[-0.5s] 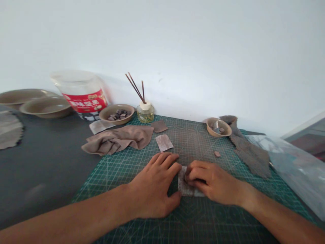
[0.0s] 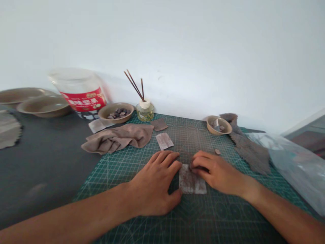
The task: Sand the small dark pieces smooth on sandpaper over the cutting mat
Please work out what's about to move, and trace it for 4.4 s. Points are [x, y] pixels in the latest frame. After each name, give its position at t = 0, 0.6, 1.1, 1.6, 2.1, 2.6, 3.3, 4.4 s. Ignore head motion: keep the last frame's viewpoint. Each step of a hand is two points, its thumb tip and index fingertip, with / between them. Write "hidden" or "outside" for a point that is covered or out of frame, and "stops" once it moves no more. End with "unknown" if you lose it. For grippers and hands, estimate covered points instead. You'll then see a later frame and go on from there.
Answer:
small dark piece: [192, 169] [192, 188] [189, 169] [195, 176] [189, 182] [189, 178] hidden [189, 174]
left hand: [180, 193]/[183, 172] [181, 193]/[183, 172] [181, 193]/[183, 172] [181, 193]/[183, 172] [180, 194]/[183, 173] [181, 194]/[184, 171] [180, 173]/[191, 173] [154, 179]/[187, 147]
right hand: [197, 176]/[194, 179] [197, 184]/[196, 190] [196, 175]/[192, 179] [197, 177]/[196, 182] [196, 182]/[194, 186] [192, 183]/[189, 184] [191, 182]/[186, 181] [195, 178]/[192, 176]

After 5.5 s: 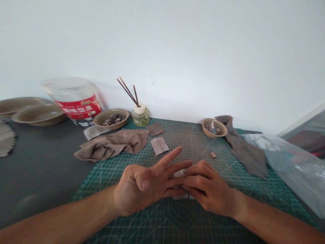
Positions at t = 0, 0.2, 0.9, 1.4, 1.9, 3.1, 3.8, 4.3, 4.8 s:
small dark piece: [186, 178] [187, 178] [184, 179] [182, 180] [182, 181] [180, 183] [187, 178] stops
left hand: [140, 194]/[183, 151] [139, 193]/[182, 150] [141, 191]/[182, 151] [167, 190]/[180, 175] [170, 195]/[176, 179] [170, 196]/[173, 183] [171, 196]/[174, 182] [169, 175]/[174, 169] [166, 168]/[171, 149]
right hand: [188, 187]/[185, 188] [193, 182]/[191, 183] [186, 189]/[179, 184] [186, 186]/[182, 181] [183, 188]/[182, 189] [184, 183]/[186, 186] [189, 180]/[191, 184] [189, 182]/[189, 185] [189, 183]/[188, 184]

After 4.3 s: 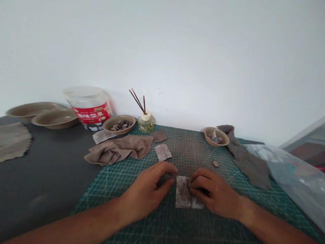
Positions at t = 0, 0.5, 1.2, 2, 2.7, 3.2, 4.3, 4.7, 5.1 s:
small dark piece: [190, 185] [190, 185] [190, 184] [190, 185] [189, 192] [186, 190] [186, 193] [190, 183] [192, 187]
left hand: [173, 182]/[178, 176] [171, 174]/[175, 156] [172, 174]/[174, 155] [168, 175]/[173, 153] [174, 204]/[183, 184] [175, 205]/[181, 187] [174, 206]/[178, 189] stops
right hand: [192, 190]/[192, 193] [192, 191]/[191, 192] [192, 190]/[191, 191] [192, 191]/[190, 192] [191, 198]/[189, 198] [188, 193]/[187, 194] [193, 195]/[193, 198] stops

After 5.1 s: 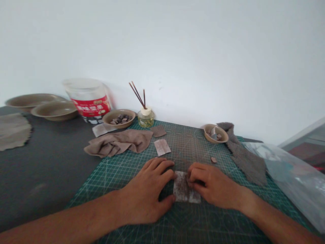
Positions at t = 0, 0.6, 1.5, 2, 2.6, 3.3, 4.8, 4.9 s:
small dark piece: [189, 182] [191, 177] [187, 174] [190, 182] [188, 180] [189, 184] [185, 190] [185, 179]

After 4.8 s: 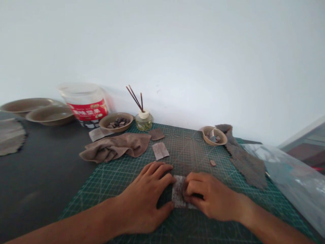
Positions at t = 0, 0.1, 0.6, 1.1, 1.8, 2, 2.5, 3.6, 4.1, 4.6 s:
small dark piece: [184, 195] [184, 183] [188, 183] [185, 189] [186, 187] [184, 192] [187, 190] [186, 182] [183, 193] [186, 186]
right hand: [188, 193]/[191, 197] [188, 187]/[189, 190] [189, 187]/[190, 190] [188, 188]/[188, 192] stops

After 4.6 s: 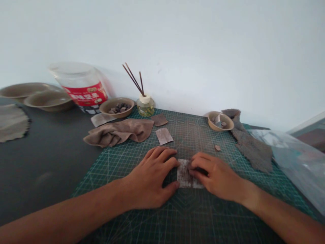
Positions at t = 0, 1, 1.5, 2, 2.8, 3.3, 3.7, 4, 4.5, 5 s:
small dark piece: [190, 169] [186, 181] [187, 175] [189, 165] [189, 176] [191, 162] [191, 166] [192, 161] [184, 182] [190, 164]
right hand: [191, 172]/[190, 175] [191, 177]/[192, 181] [191, 173]/[190, 175] [192, 174]/[193, 177] [192, 175]/[192, 178] [192, 169]/[192, 173] [192, 172]/[192, 177] [192, 170]/[192, 174] [189, 176]/[191, 182] [191, 169]/[193, 173]

